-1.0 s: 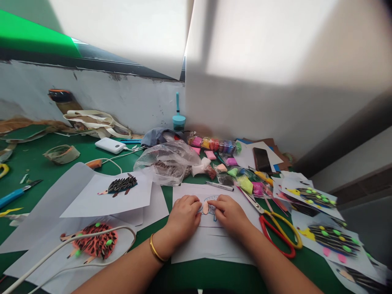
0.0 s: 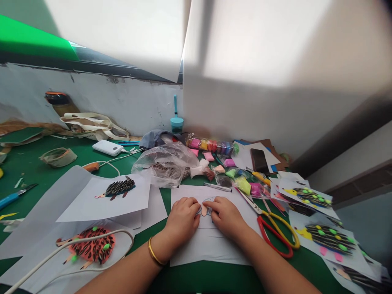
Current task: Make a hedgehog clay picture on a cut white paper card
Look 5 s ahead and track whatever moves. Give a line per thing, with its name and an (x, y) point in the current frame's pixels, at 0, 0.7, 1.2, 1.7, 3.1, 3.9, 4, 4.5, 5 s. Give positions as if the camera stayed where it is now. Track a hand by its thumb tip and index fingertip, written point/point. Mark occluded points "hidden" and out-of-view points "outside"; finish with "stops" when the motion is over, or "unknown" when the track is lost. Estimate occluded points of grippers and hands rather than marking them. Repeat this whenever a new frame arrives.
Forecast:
left hand: (197, 215)/(201, 209) (196, 206)/(199, 208) (195, 204)/(201, 202) (197, 206)/(204, 204) (196, 204)/(201, 201) stops
right hand: (215, 210)/(202, 203) (217, 202)/(207, 193) (215, 207)/(203, 203) (217, 205)/(206, 200) (217, 209)/(205, 204) (217, 211)/(204, 209) (217, 211)/(204, 210) (215, 214)/(202, 212) (214, 214)/(201, 212)

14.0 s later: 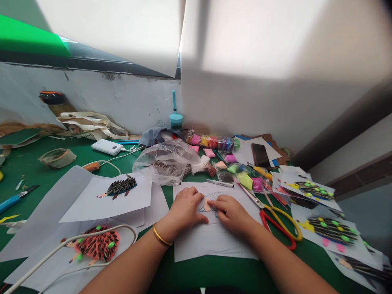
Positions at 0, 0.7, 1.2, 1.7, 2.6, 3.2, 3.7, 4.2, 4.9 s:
right hand: (220, 210)/(207, 205) (222, 212)/(207, 209) (221, 213)/(206, 209) (217, 216)/(205, 214) (215, 215)/(205, 214) (214, 213)/(204, 210) (211, 215)/(202, 212) (215, 213)/(204, 210) (212, 215)/(202, 213)

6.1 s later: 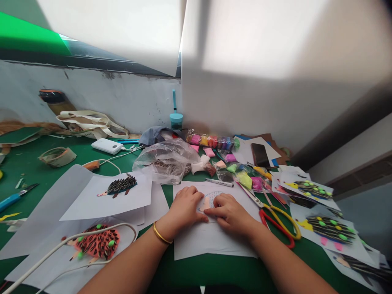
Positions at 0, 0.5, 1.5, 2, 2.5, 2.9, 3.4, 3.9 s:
right hand: (220, 215)/(205, 214) (216, 217)/(203, 215) (215, 217)/(203, 216) (215, 215)/(203, 212) (210, 218)/(199, 211) (214, 217)/(202, 213) (210, 218)/(199, 214) (207, 218)/(198, 214)

